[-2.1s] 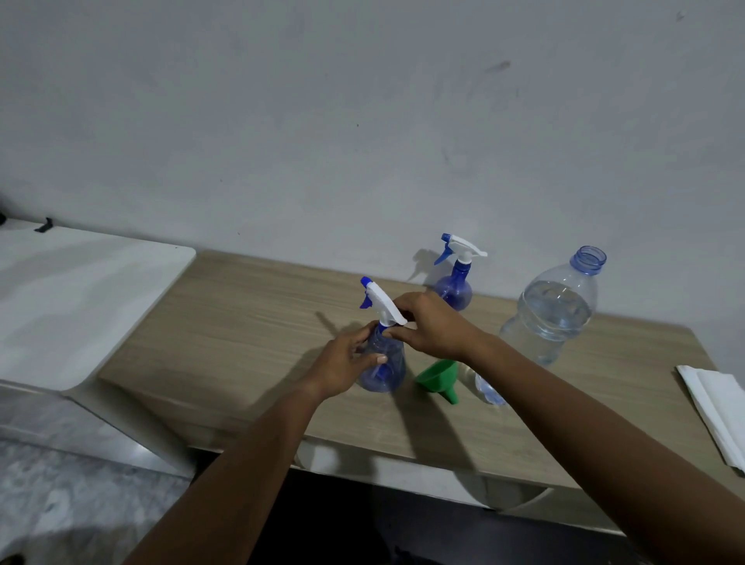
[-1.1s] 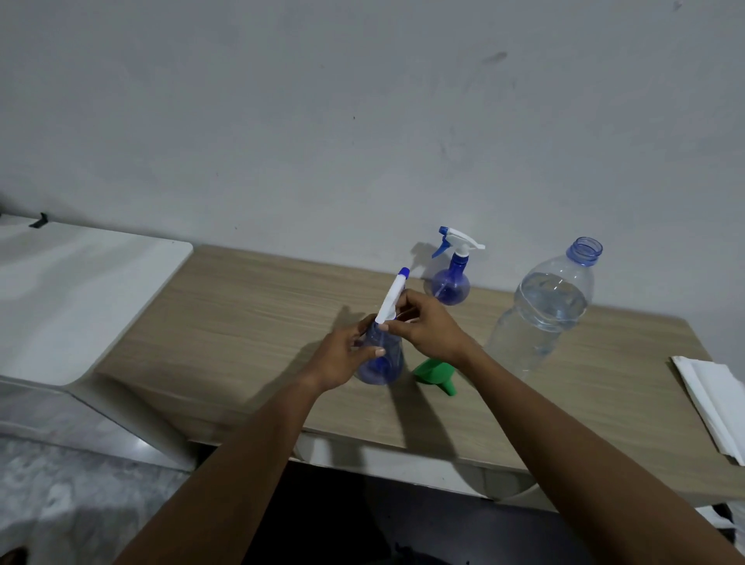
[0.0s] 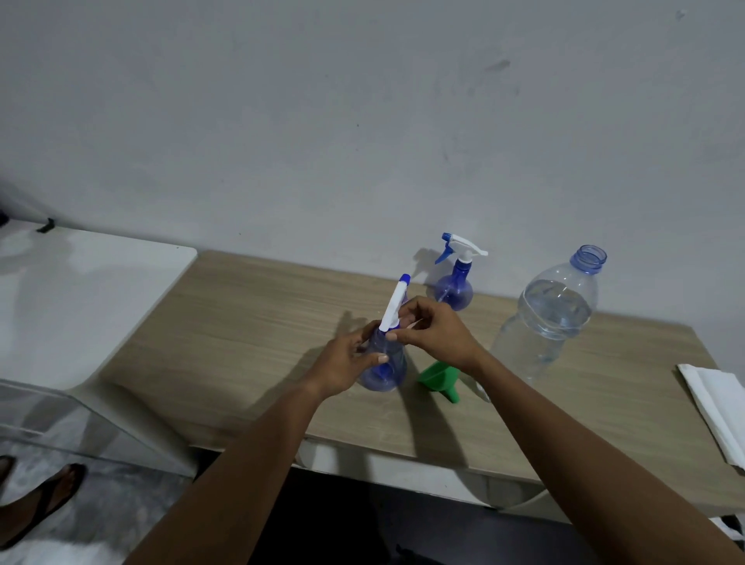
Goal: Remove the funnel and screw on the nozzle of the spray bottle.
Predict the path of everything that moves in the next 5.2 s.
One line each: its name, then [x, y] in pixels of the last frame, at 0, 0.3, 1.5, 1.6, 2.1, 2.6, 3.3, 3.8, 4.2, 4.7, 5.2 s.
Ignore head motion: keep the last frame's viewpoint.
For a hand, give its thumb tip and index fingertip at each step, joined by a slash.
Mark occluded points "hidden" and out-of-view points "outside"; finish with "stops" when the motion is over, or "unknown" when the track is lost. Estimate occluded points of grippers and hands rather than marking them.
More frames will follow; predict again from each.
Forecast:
tall blue spray bottle: [383, 363] [384, 363] [383, 364] [383, 364] [384, 365] [383, 364] [384, 377] [361, 449] [357, 463] [356, 452] [361, 416]
white spray nozzle with dark blue trigger: [395, 304] [391, 303] [396, 304] [395, 304] [394, 304] [394, 305] [392, 318] [383, 357] [376, 372] [376, 361] [382, 330]
left hand: [383, 359]/[384, 325] [383, 360]/[383, 326] [384, 358]/[383, 323] [385, 360]/[384, 323] [383, 359]/[383, 327] [388, 360]/[383, 325] [384, 372]/[383, 334] [368, 407]/[373, 393] [365, 416]/[369, 407] [367, 409]/[368, 398] [369, 380]/[370, 365]
right hand: [388, 338]/[398, 322] [394, 329]/[383, 312] [380, 337]/[393, 324] [387, 339]/[391, 321] [381, 334]/[393, 322] [385, 333]/[385, 323] [380, 349]/[402, 312] [363, 368]/[364, 365] [355, 379]/[362, 385] [355, 374]/[360, 373] [363, 349]/[380, 339]

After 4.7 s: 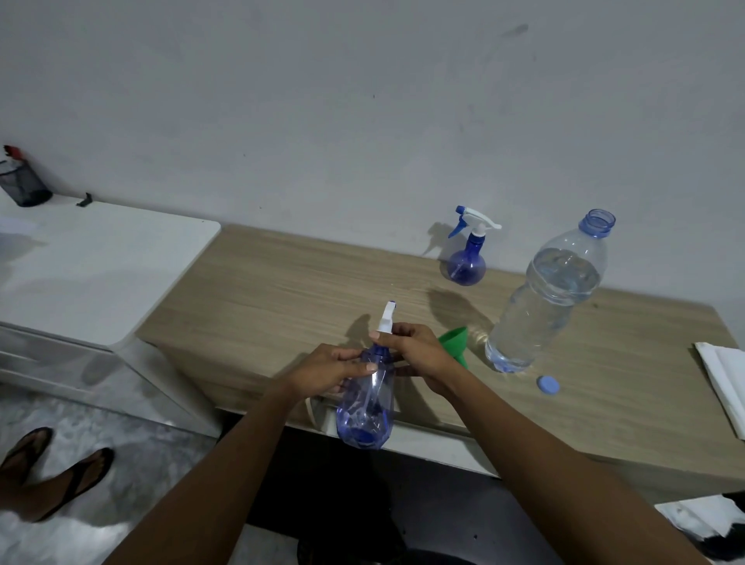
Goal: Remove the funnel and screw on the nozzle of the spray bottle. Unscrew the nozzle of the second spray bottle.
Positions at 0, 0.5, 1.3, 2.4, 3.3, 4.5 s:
tall blue spray bottle: [367, 404] [372, 375] [417, 239] [414, 246] stops
white spray nozzle with dark blue trigger: [387, 319] [393, 293] [421, 195] stops
small round blue spray bottle: [467, 266] [467, 266] [463, 254] [388, 335] [381, 358] [385, 360]
white spray nozzle with light blue trigger: [476, 220] [476, 220] [473, 218] [386, 285] [381, 312] [385, 309]
left hand: [378, 367]/[379, 358] [380, 340]/[382, 328] [427, 241]/[416, 220] [380, 333]/[385, 306] [378, 354]/[388, 334] [375, 354]/[385, 336]
right hand: [367, 335]/[372, 336] [375, 313]/[392, 305] [466, 244]/[479, 240] [382, 310]/[398, 304] [388, 342]/[385, 324] [383, 339]/[386, 328]

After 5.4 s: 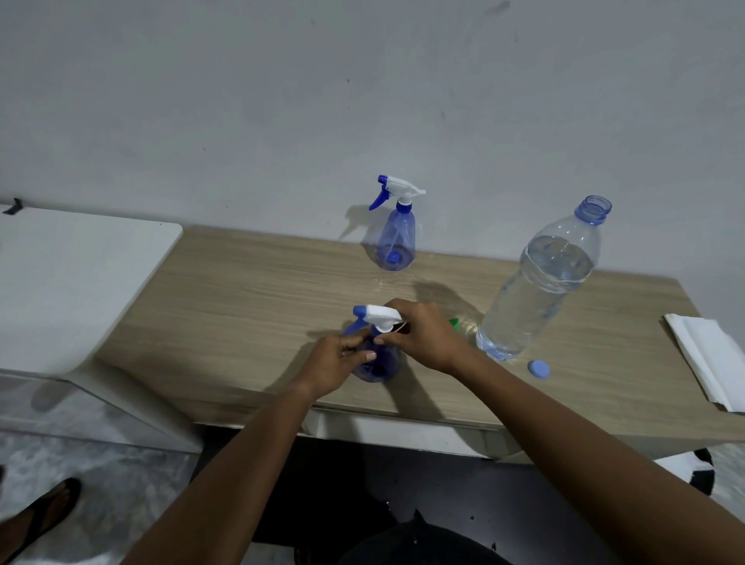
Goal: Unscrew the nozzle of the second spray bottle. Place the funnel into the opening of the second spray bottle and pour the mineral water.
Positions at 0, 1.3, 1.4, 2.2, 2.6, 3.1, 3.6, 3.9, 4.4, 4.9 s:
small round blue spray bottle: [378, 360] [384, 354] [386, 353] [387, 352] [388, 353] [410, 355] [429, 354] [430, 351] [434, 342] [437, 342]
white spray nozzle with light blue trigger: [380, 317] [412, 251] [409, 270] [399, 296] stops
green plastic funnel: [455, 324] [455, 324] [455, 324] [455, 324] [456, 332] [461, 294] [441, 302] [443, 305] [434, 296] [434, 296]
left hand: [367, 356]/[372, 337] [381, 355]/[391, 337] [383, 353]/[391, 338] [384, 354]/[388, 335] [389, 352]/[392, 338] [409, 353]/[407, 357] [427, 352]/[424, 355] [428, 346]/[433, 331] [429, 344]/[429, 330] [434, 341]/[432, 324]
right hand: [378, 341]/[383, 327] [413, 273]/[417, 258] [421, 288]/[418, 281] [409, 306]/[413, 290] [423, 349]/[452, 306] [448, 309]/[460, 282] [442, 327]/[448, 287] [451, 335]/[462, 283] [527, 288]/[596, 259] [515, 282]/[576, 249]

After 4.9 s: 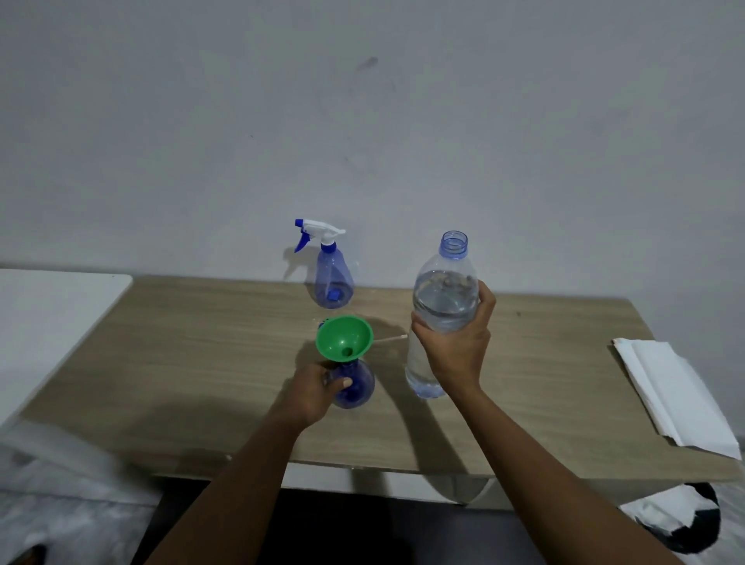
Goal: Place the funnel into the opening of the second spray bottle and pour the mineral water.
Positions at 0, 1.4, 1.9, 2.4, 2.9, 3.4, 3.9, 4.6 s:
large clear mineral water bottle: [441, 317] [446, 411] [450, 420] [450, 426] [456, 431] stops
right hand: [413, 318]/[466, 282] [405, 400]/[420, 343] [404, 408]/[416, 352] [401, 410]/[411, 358] [402, 415]/[414, 357] [405, 419]/[416, 363] stops

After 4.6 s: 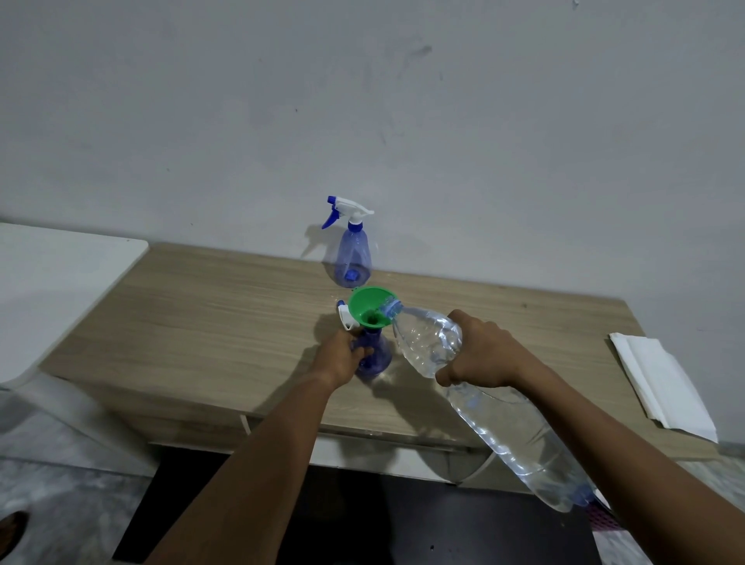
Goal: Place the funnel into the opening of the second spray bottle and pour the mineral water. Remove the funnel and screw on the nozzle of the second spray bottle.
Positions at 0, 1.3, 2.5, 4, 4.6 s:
small round blue spray bottle: [372, 354] [370, 357] [361, 380] [338, 366] [333, 362]
green plastic funnel: [372, 308] [372, 308] [364, 329] [392, 352] [381, 347]
large clear mineral water bottle: [485, 398] [459, 283] [463, 276] stops
left hand: [364, 349]/[365, 341] [368, 356]/[367, 345] [356, 378]/[357, 377] [334, 367]/[338, 352] [330, 364]/[335, 346]
right hand: [436, 379]/[445, 336] [437, 280]/[480, 251] [362, 359]/[373, 323] [383, 372]/[399, 332] [366, 327]/[375, 302]

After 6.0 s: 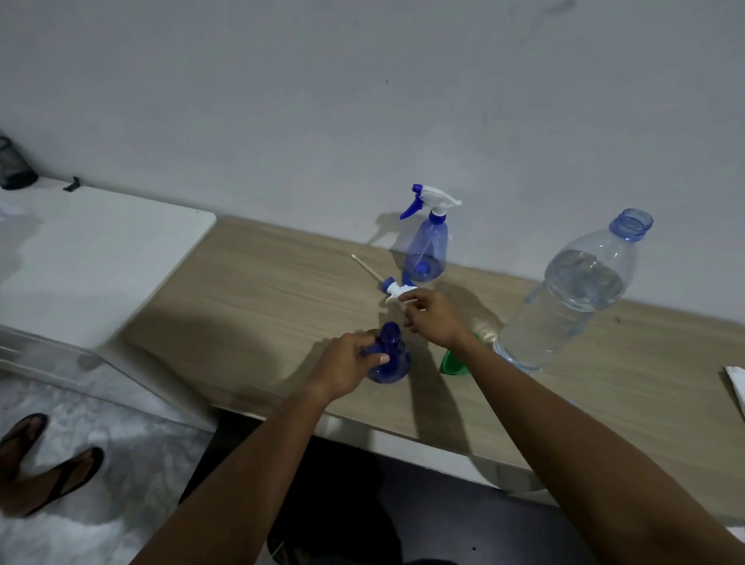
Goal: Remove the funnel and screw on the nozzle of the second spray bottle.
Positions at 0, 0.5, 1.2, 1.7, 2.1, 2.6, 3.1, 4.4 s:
small round blue spray bottle: [388, 358] [367, 350] [382, 351] stops
white spray nozzle with light blue trigger: [400, 291] [388, 293] [433, 244] [414, 273] [399, 313] [398, 312] [397, 311] [385, 312]
left hand: [386, 360]/[388, 351] [365, 349]/[370, 340] [380, 352]/[383, 339] [383, 352]/[387, 335] [381, 351]/[386, 340] [381, 353]/[387, 342] [378, 352]/[384, 342] [386, 353]/[390, 341]
right hand: [410, 311]/[399, 304] [388, 307]/[382, 279] [424, 227]/[422, 252] [402, 252]/[416, 280] [382, 300]/[391, 324] [396, 285]/[387, 310] [409, 329]/[384, 319] [388, 333]/[380, 319]

